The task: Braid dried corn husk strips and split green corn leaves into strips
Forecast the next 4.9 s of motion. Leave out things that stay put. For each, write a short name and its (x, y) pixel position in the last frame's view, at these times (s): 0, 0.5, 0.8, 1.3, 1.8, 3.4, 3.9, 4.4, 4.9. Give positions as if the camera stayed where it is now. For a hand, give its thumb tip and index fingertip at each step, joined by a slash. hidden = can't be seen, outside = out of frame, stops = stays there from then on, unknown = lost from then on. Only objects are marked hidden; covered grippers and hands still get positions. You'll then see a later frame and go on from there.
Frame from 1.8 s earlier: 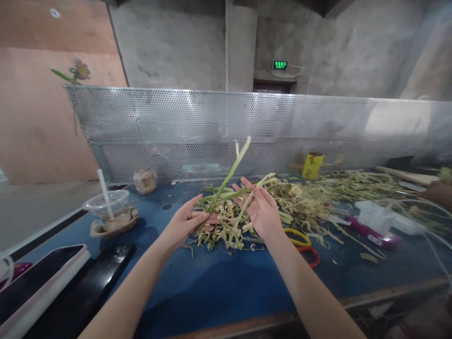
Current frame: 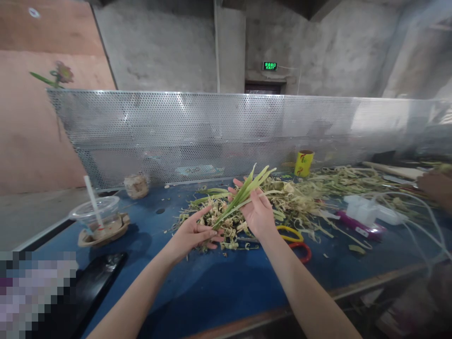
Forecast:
bunch of green corn leaf strips: (240, 198) (240, 201) (241, 197) (240, 202) (224, 215) (226, 204) (263, 266) (256, 270) (249, 275)
left hand: (218, 231)/(211, 207) (213, 221)/(210, 206) (213, 222)/(207, 205) (207, 214)/(204, 203) (214, 220)/(203, 195) (211, 226)/(210, 200) (243, 276)/(256, 245) unknown
right hand: (252, 188)/(248, 180) (254, 188)/(249, 179) (252, 189)/(250, 182) (252, 190)/(252, 187) (232, 202)/(227, 193) (254, 193)/(251, 189) (286, 179)/(288, 173) (267, 186)/(266, 189) (267, 168)/(268, 169)

